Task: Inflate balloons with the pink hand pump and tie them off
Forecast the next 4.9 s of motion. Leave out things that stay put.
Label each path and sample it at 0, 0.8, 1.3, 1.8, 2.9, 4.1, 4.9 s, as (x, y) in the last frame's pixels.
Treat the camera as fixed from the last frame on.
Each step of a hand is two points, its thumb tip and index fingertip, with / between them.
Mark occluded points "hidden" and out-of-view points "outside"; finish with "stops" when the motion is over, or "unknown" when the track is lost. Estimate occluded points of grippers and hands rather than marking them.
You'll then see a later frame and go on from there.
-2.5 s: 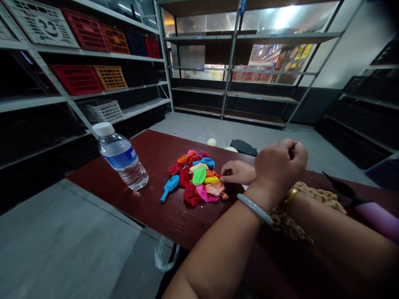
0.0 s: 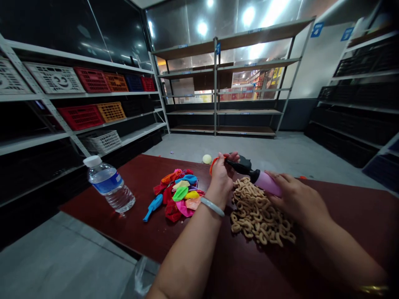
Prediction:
orange balloon: (214, 164) (227, 162) (219, 172) (188, 159) (189, 156) (180, 154) (209, 158)
pink hand pump: (270, 184) (276, 185) (268, 189) (274, 190) (281, 188) (284, 189) (278, 194)
left hand: (220, 152)/(227, 156) (243, 156)/(248, 159) (230, 155)/(233, 168) (206, 149)/(209, 161) (209, 148)/(218, 164) (204, 145)/(212, 162) (237, 156)/(247, 176)

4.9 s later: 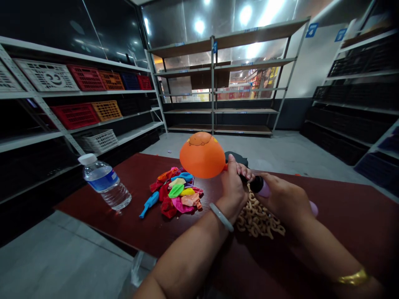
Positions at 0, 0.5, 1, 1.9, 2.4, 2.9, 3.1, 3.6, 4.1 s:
orange balloon: (202, 155) (175, 150) (204, 157) (199, 152) (186, 143) (184, 154) (201, 150) (183, 147) (187, 154)
pink hand pump: (268, 189) (276, 186) (268, 191) (273, 190) (270, 187) (276, 189) (271, 190) (271, 189) (275, 189)
left hand: (230, 153)/(239, 172) (203, 145)/(211, 160) (233, 156)/(242, 174) (227, 154)/(234, 170) (217, 146)/(223, 163) (215, 147)/(221, 163) (230, 154)/(237, 170) (212, 147)/(218, 163) (218, 150)/(225, 166)
right hand: (256, 190)/(258, 174) (263, 190)/(268, 176) (253, 193)/(259, 181) (257, 192)/(261, 176) (255, 191)/(259, 174) (261, 189)/(267, 177) (255, 191)/(263, 178) (257, 192)/(260, 178) (259, 189)/(267, 177)

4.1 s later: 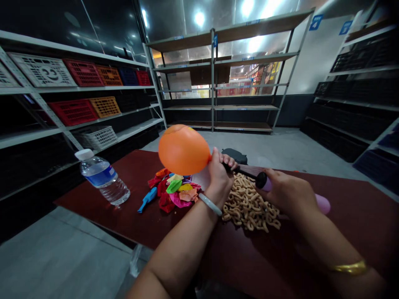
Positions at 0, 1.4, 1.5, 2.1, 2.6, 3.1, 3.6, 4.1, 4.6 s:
orange balloon: (184, 149) (197, 144) (195, 144) (163, 140) (197, 146) (175, 139) (176, 148) (198, 153) (166, 138)
left hand: (215, 146)/(222, 161) (231, 149)/(240, 169) (233, 151)/(243, 171) (199, 139)/(207, 155) (230, 151)/(239, 169) (209, 143)/(216, 159) (213, 144)/(219, 159) (232, 153)/(239, 170) (200, 141)/(206, 156)

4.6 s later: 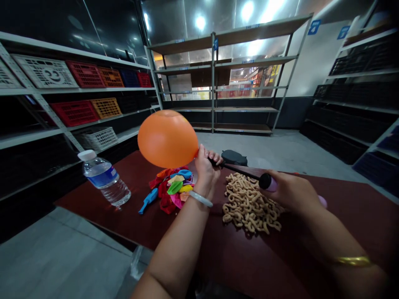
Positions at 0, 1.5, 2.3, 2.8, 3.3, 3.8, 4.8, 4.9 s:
orange balloon: (168, 140) (177, 148) (183, 136) (173, 150) (196, 156) (166, 152) (194, 159) (199, 152)
pink hand pump: (275, 184) (275, 185) (269, 186) (272, 186) (266, 188) (273, 186) (271, 189) (272, 190)
left hand: (201, 143)/(207, 157) (214, 146)/(220, 161) (213, 147)/(218, 161) (210, 147)/(216, 160) (233, 157)/(239, 172) (203, 146)/(207, 158) (231, 157)/(238, 171) (231, 157)/(238, 172)
right hand: (262, 188)/(264, 173) (260, 186)/(265, 173) (255, 189)/(257, 176) (259, 186)/(264, 173) (252, 189)/(257, 178) (257, 189)/(260, 174) (250, 189)/(251, 173) (250, 189)/(249, 174)

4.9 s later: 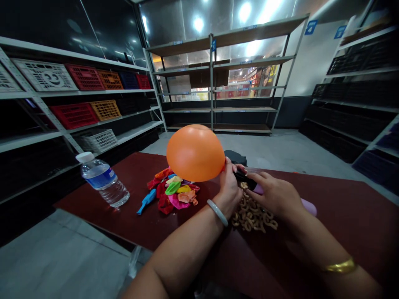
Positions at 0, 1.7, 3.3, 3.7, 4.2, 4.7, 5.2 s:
orange balloon: (195, 153) (283, 135) (217, 142) (252, 131) (259, 152) (289, 156) (257, 132)
pink hand pump: (263, 189) (347, 218) stops
short tan cord tie: hidden hidden (277, 165) (259, 175) (267, 171) (263, 174) (268, 178)
left hand: (227, 157)/(234, 172) (264, 181)/(258, 185) (228, 151)/(228, 153) (258, 167)/(258, 170) (262, 172)/(262, 180) (269, 173)/(269, 180) (271, 173)/(268, 177)
right hand: (246, 189)/(246, 174) (261, 172)/(255, 166) (284, 161)/(284, 166) (258, 177)/(258, 175) (273, 170)/(272, 166) (286, 169)/(277, 177) (262, 174)/(261, 177)

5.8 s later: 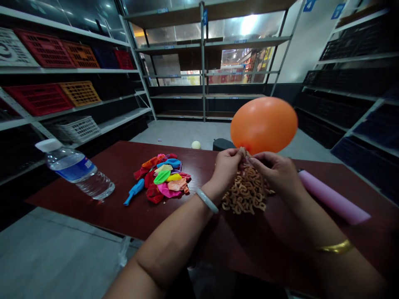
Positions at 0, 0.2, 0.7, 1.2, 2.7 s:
orange balloon: (264, 126) (255, 134) (252, 129) (252, 134) (253, 126)
short tan cord tie: (245, 156) (249, 155) (251, 163) (258, 163) (259, 162)
left hand: (247, 148)/(248, 157) (251, 152)/(254, 157) (257, 156)/(261, 157) (257, 156)/(262, 157) (261, 155)/(262, 161)
right hand: (250, 160)/(250, 161) (252, 160)/(251, 161) (255, 161)/(258, 156) (259, 158)/(264, 159) (268, 153)/(266, 154)

